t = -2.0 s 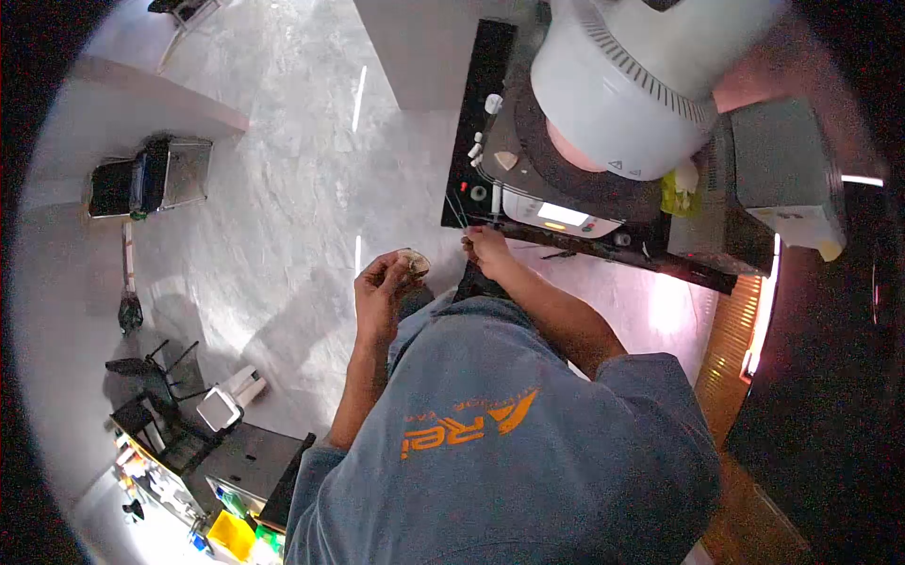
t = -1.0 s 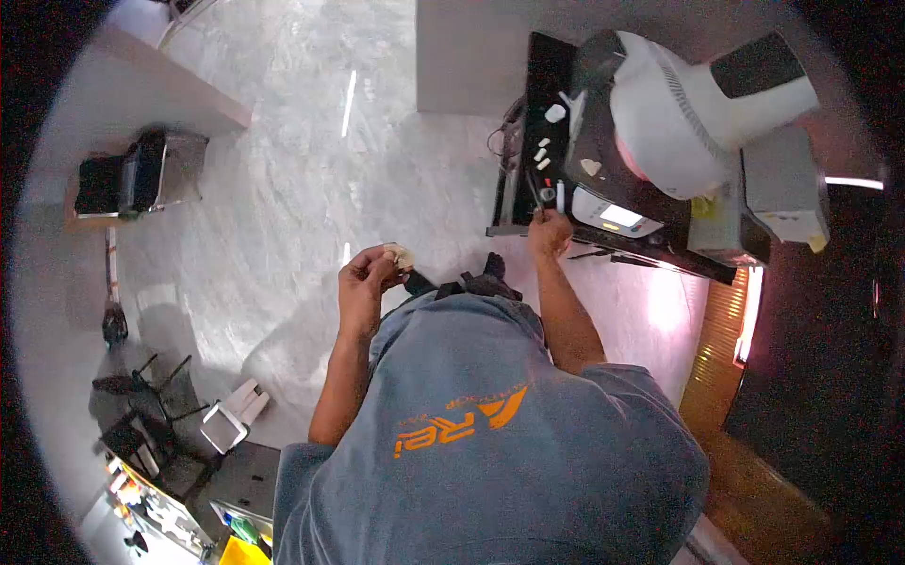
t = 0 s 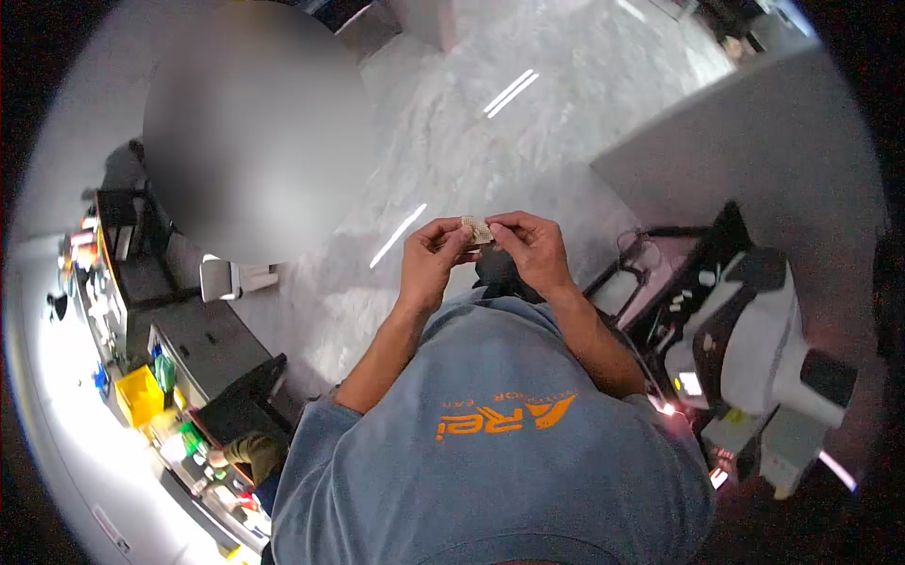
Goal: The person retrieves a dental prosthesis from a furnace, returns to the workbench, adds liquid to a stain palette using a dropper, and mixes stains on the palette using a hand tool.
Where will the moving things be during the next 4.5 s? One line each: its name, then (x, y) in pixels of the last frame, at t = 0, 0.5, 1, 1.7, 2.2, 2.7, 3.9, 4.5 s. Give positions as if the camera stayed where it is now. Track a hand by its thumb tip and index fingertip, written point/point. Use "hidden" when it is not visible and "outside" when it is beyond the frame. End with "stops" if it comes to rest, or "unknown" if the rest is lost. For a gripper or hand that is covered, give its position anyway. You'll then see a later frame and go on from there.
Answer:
fan-shaped honeycomb firing tray: (477, 230) (364, 108) (240, 115) (144, 177) (110, 210) (114, 283) (116, 301) (116, 301)
left hand: (466, 227)/(471, 224) (350, 112)/(345, 106) (233, 123)/(231, 124) (142, 178)/(134, 176) (109, 208)/(106, 214) (112, 280)/(112, 286) (145, 262)/(150, 262) (159, 255)/(163, 256)
right hand: (494, 230)/(488, 220) (372, 101)/(371, 99) (240, 106)/(242, 106) (146, 171)/(147, 171) (112, 197)/(113, 192) (103, 225)/(105, 225) (97, 273)/(96, 269) (104, 223)/(103, 219)

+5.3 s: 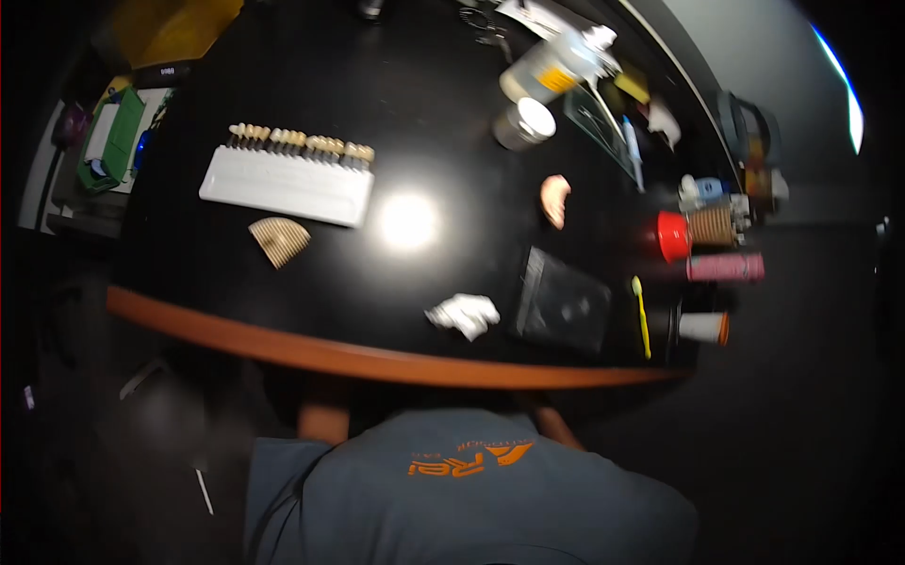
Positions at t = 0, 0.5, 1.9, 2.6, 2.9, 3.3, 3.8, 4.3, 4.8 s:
left hand: (359, 283)/(351, 276) (374, 361)/(365, 353) (475, 411)/(460, 423) (630, 303)/(644, 262) (607, 319)/(612, 272) (621, 254)/(635, 241) (606, 262)/(626, 268) (532, 297)/(536, 289) (501, 333)/(490, 347)
right hand: (516, 377)/(518, 370) (528, 414)/(528, 404) (519, 399)/(519, 387) (631, 399)/(636, 397) (622, 391)/(625, 391) (630, 380)/(631, 381) (731, 328)/(731, 328) (787, 203)/(784, 200) (803, 188)/(798, 189)

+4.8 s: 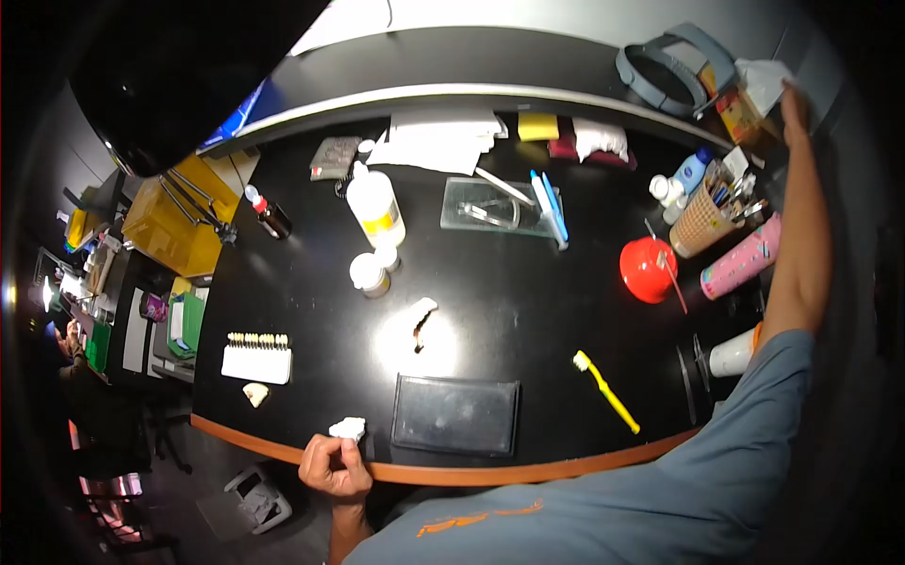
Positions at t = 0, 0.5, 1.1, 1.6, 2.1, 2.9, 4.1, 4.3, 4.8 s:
white tissue sheet: (764, 82) (838, 201) (537, 471) (505, 393) (488, 454) (491, 447) (554, 438) stops
left hand: (346, 439)/(344, 448) (345, 429)/(341, 437) (475, 497)/(468, 354) (455, 399)/(479, 389) (429, 430)/(446, 418) (342, 409)/(440, 362) (477, 451)/(497, 433) (492, 462)/(515, 445) (472, 464)/(504, 405)

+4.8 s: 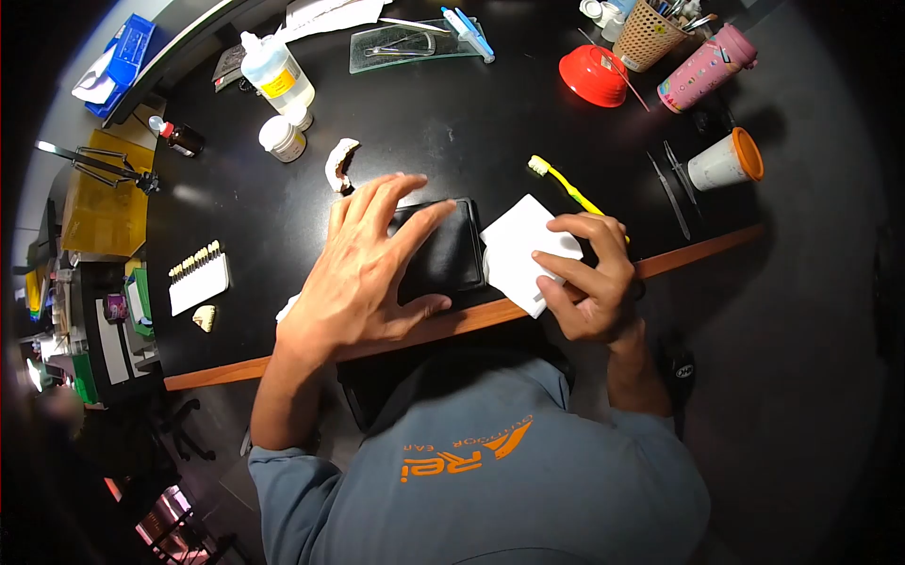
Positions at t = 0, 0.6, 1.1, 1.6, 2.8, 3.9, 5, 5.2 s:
white tissue sheet: (529, 253) (532, 252) (525, 247) (507, 231) (489, 237) stops
black palette lid: (431, 250) (431, 250) (421, 253) (413, 244) (395, 179) (446, 105) (434, 117) (432, 117)
white stain palette: hidden hidden hidden hidden (386, 269) (412, 243) (385, 263) (385, 267)
left hand: (435, 303)/(449, 209) (486, 327)/(496, 275) (412, 299)/(433, 196) (406, 294)/(427, 191) (384, 227)/(404, 98) (396, 300)/(419, 193) (410, 285)/(347, 211) (401, 276)/(347, 206)
right hand: (549, 283)/(542, 255) (571, 281)/(559, 260) (544, 275)/(543, 261) (518, 271)/(516, 250) (442, 218)/(428, 158) (471, 150)/(474, 80) (457, 165)/(461, 105) (458, 165)/(462, 105)

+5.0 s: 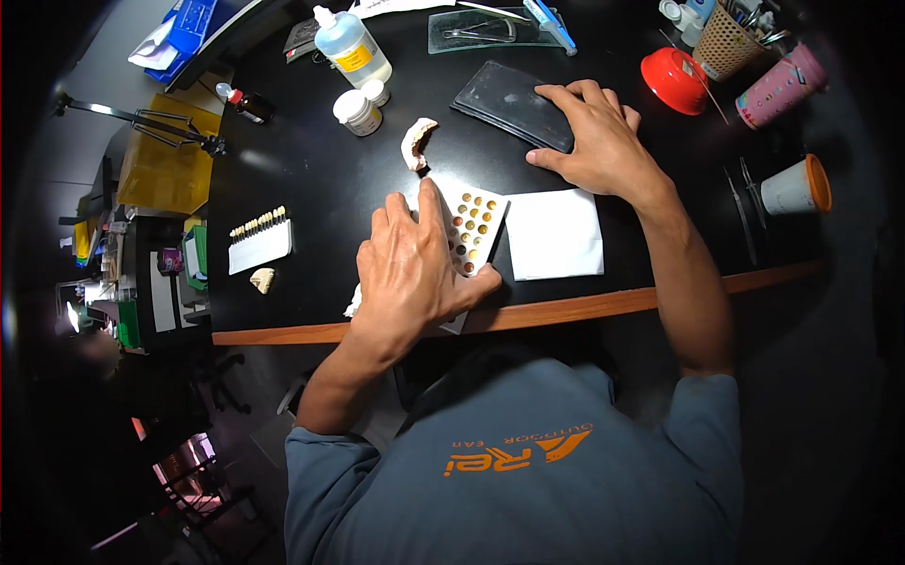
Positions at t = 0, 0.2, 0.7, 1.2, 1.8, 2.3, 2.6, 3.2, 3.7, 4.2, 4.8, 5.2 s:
black palette lid: (515, 105) (513, 105) (513, 106) (511, 109) (515, 105) (513, 106) (507, 105) (451, 100) stops
white stain palette: (455, 247) (455, 251) (449, 258) (459, 251) (484, 243) (482, 243) stops
left hand: (478, 272)/(422, 190) (470, 262)/(421, 185) (445, 242)/(502, 252) (445, 230)/(496, 224) (446, 291)/(451, 196) (450, 299)/(450, 197) (399, 237)/(382, 184) (338, 180)/(323, 193) (307, 159)/(306, 188) (275, 141)/(285, 177) (247, 146)/(213, 142) (256, 97)/(209, 116)
right hand: (536, 156)/(543, 96) (537, 157)/(544, 96) (536, 155)/(543, 92) (538, 154)/(543, 93) (537, 154)/(545, 95) (535, 155)/(543, 93) (530, 149)/(544, 86) (539, 99)/(536, 70) (550, 84)/(549, 77) (521, 119)/(517, 111) (512, 127)/(510, 119) (519, 122)/(516, 117)

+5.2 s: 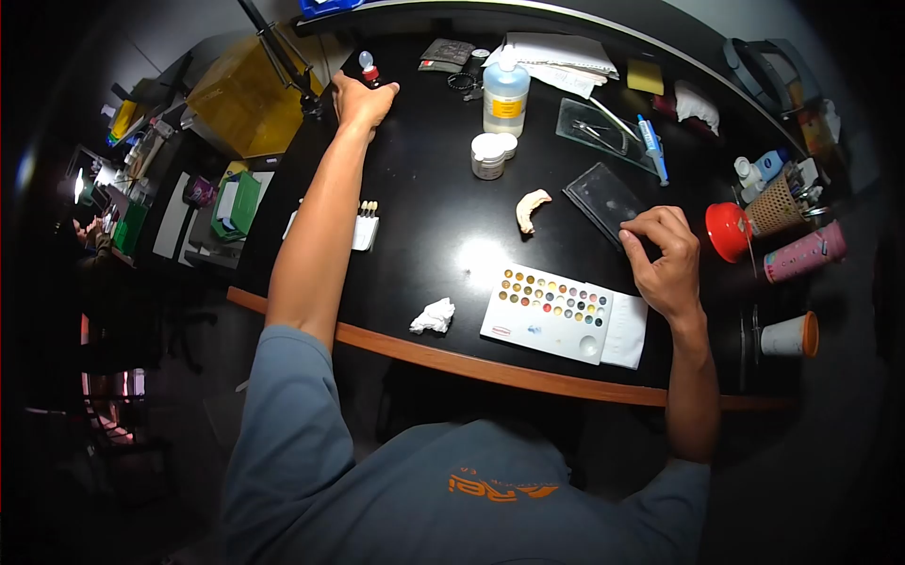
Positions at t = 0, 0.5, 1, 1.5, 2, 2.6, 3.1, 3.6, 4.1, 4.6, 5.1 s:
brown glass bottle: (373, 85) (377, 94) (526, 171) (527, 235) (507, 270) (516, 233) (518, 227) (522, 229) (520, 226) (515, 212) (489, 172)
dropper with red cap: (369, 72) (373, 76) (547, 144) (560, 222) (536, 264) (535, 222) (536, 214) (590, 200) (608, 197) (630, 197) (553, 227)
left hand: (394, 86)/(337, 75) (396, 93)/(367, 84) (548, 188)/(533, 154) (530, 253)/(544, 224) (494, 308)/(505, 293) (522, 263)/(541, 232) (524, 257)/(533, 224) (522, 256)/(522, 231) (521, 253)/(521, 229) (515, 238)/(519, 215) (495, 199)/(499, 163)
right hand: (630, 234)/(630, 229) (626, 239)/(626, 235) (581, 196)/(596, 215) (523, 206)/(550, 240) (502, 270)/(546, 275) (539, 239)/(545, 182) (539, 215)/(553, 171) (611, 192)/(616, 155) (627, 187)/(638, 153) (650, 186)/(657, 158) (562, 211)/(569, 187)

